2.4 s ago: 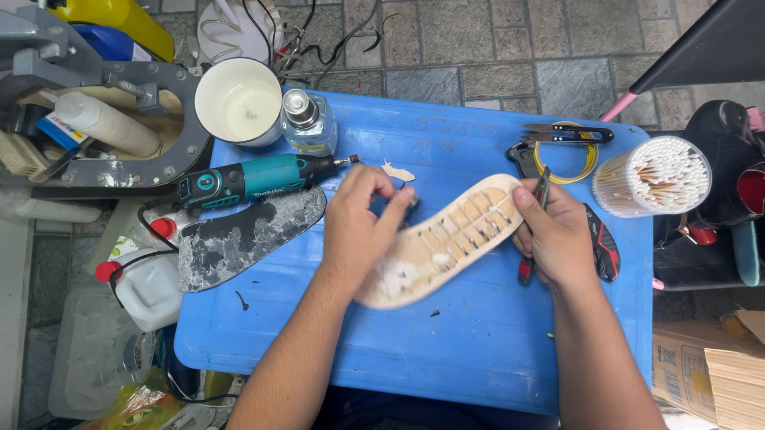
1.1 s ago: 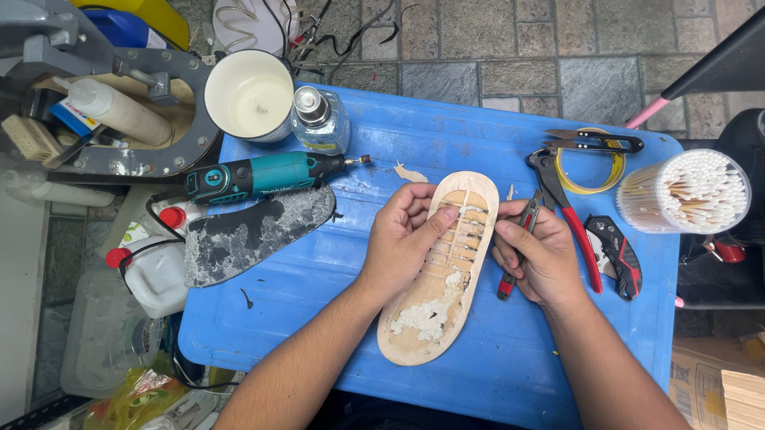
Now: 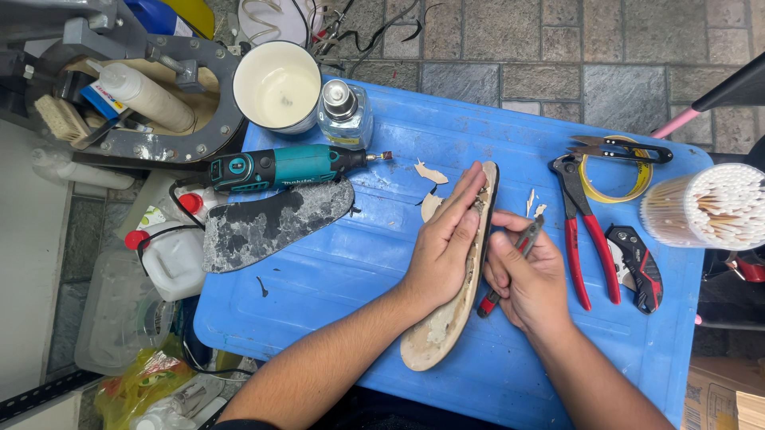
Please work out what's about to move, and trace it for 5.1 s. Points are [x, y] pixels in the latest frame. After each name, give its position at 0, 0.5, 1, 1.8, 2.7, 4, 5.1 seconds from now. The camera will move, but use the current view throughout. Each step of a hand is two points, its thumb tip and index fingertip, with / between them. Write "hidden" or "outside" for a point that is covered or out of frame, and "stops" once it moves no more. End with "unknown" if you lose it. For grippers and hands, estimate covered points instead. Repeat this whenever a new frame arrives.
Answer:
beige shoe sole: [454, 272] [468, 264] [471, 269] [487, 261] [501, 283] [464, 257] [459, 258]
grey and red snap-off utility knife: [510, 265] [504, 250] [505, 251] [531, 230] [513, 258] [525, 264] [524, 263]
left hand: [475, 213]/[483, 173] [443, 246]/[469, 166] [450, 250]/[470, 169] [484, 232]/[455, 162] [493, 251]/[494, 188] [453, 207]/[460, 182] [455, 202]/[462, 188]
right hand: [499, 238]/[493, 216] [490, 238]/[489, 196] [490, 239]/[490, 200] [523, 222]/[499, 197] [507, 222]/[503, 201] [513, 229]/[521, 194] [512, 231]/[503, 223]

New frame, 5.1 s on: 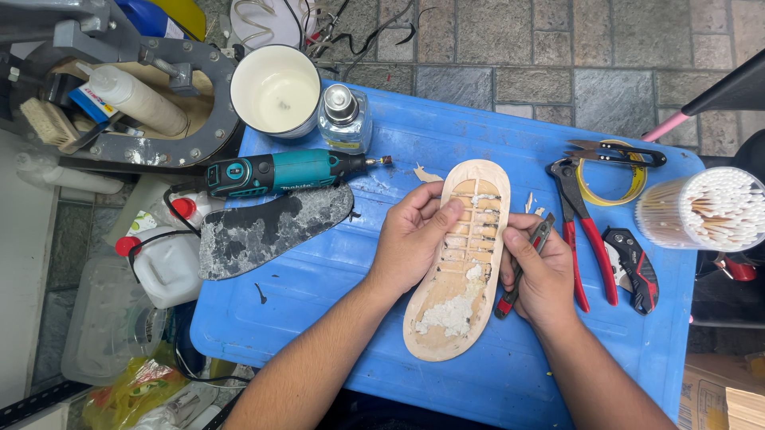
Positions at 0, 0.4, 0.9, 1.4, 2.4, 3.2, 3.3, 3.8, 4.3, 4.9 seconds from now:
beige shoe sole: [460, 260] [481, 249] [454, 254] [453, 251] [474, 275] [460, 280] [460, 280] [466, 280] [466, 280] [471, 285]
grey and red snap-off utility knife: [525, 265] [536, 263] [530, 262] [530, 250] [521, 257] [544, 229] [546, 239] [550, 234] [542, 238] [541, 244]
left hand: [456, 204]/[463, 190] [482, 232]/[483, 199] [460, 209]/[447, 165] [492, 267]/[480, 175] [474, 221]/[492, 180] [432, 136]/[480, 158] [434, 135]/[483, 160] [452, 134]/[475, 135] [464, 131]/[482, 134] [466, 134]/[485, 140]
right hand: [512, 233]/[503, 225] [530, 222]/[522, 216] [539, 231]/[527, 219] [532, 219]/[542, 193] [499, 244]/[510, 215] [555, 233]/[551, 190] [544, 223]/[555, 196] [501, 198]/[500, 190] [497, 205]/[495, 191] [498, 210]/[494, 197]

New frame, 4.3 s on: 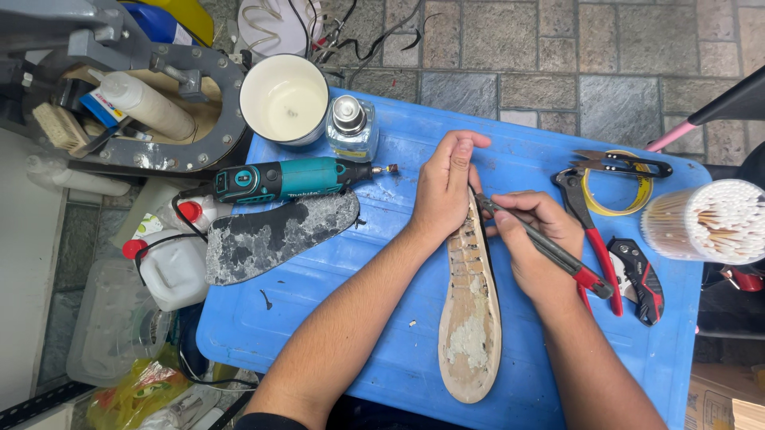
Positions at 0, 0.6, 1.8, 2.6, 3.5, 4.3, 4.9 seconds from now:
grey and red snap-off utility knife: [545, 246] [543, 252] [539, 262] [537, 262] [536, 272] [546, 285] [549, 294]
left hand: [468, 141]/[485, 144] [470, 144]/[489, 150] [468, 144]/[486, 156] [467, 144]/[483, 158] stops
right hand: [501, 213]/[498, 200] [501, 219]/[497, 205] [498, 225]/[499, 220] [499, 222]/[500, 218] [501, 234]/[504, 236] [505, 247]/[508, 248] [507, 256]/[510, 256]

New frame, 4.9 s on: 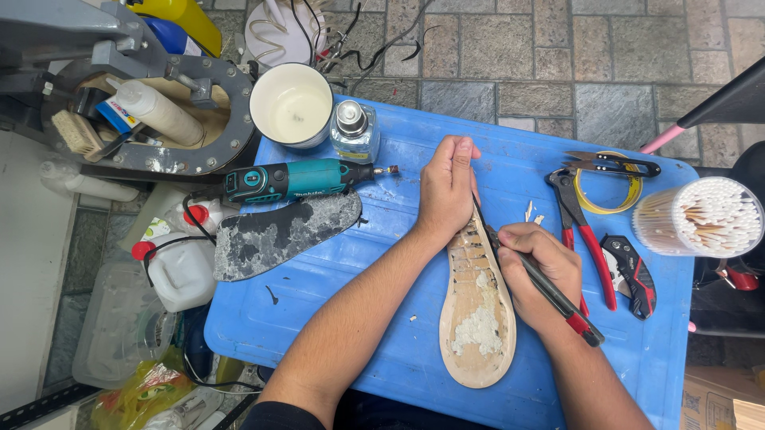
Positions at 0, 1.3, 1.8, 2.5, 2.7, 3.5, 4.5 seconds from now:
grey and red snap-off utility knife: [545, 285] [548, 300] [547, 314] [545, 338] [545, 342] [547, 249] [532, 253]
left hand: [467, 141]/[477, 159] [465, 141]/[475, 159] [466, 142]/[475, 159] [466, 144]/[476, 161] [466, 145]/[476, 161] [477, 147]/[487, 144] [475, 144]/[486, 146]
right hand: [504, 250]/[507, 249] [507, 264]/[512, 266] [505, 275]/[512, 277] [505, 293]/[511, 292] [507, 297]/[511, 296] [503, 217]/[502, 207] [494, 218]/[495, 214]

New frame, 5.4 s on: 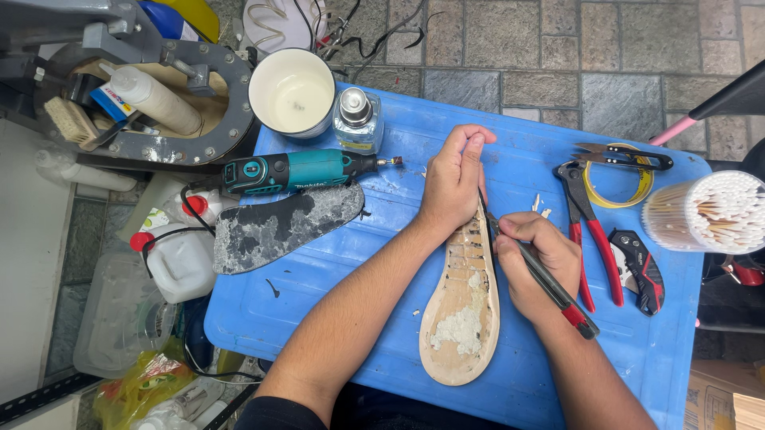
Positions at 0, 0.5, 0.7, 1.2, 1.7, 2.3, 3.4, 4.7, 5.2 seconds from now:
grey and red snap-off utility knife: [543, 276] [548, 292] [547, 300] [551, 323] [552, 340] [576, 277] [544, 247] [539, 269] [543, 290]
right hand: [503, 237]/[506, 233] [505, 253]/[507, 248] [504, 260]/[509, 258] [509, 282]/[511, 279] [511, 298]/[513, 297] [532, 242]/[532, 234] [502, 213]/[504, 207] [499, 230]/[506, 227] [501, 250]/[506, 248]

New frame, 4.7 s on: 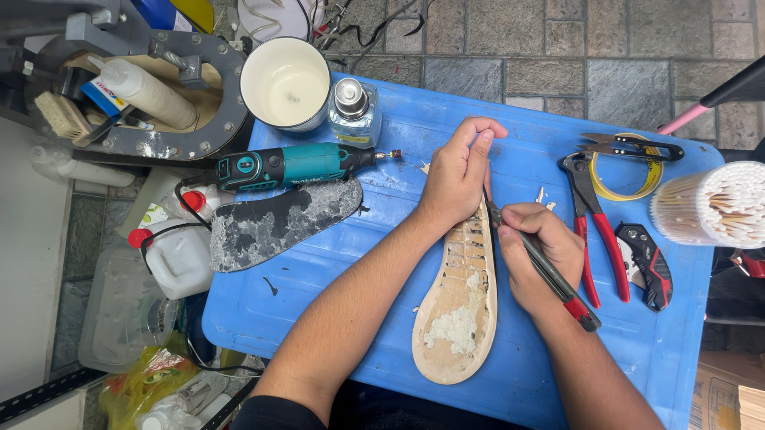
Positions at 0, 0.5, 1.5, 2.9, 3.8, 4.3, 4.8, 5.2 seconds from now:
grey and red snap-off utility knife: [545, 268] [549, 289] [555, 320] [565, 243] [553, 252] [549, 265] [549, 291] [551, 295]
right hand: [503, 227]/[511, 224] [505, 248]/[511, 246] [513, 276]/[514, 275] [520, 209]/[522, 201] [509, 217]/[514, 213] [508, 227]/[512, 225] [507, 249]/[509, 249] [511, 253]/[515, 255]

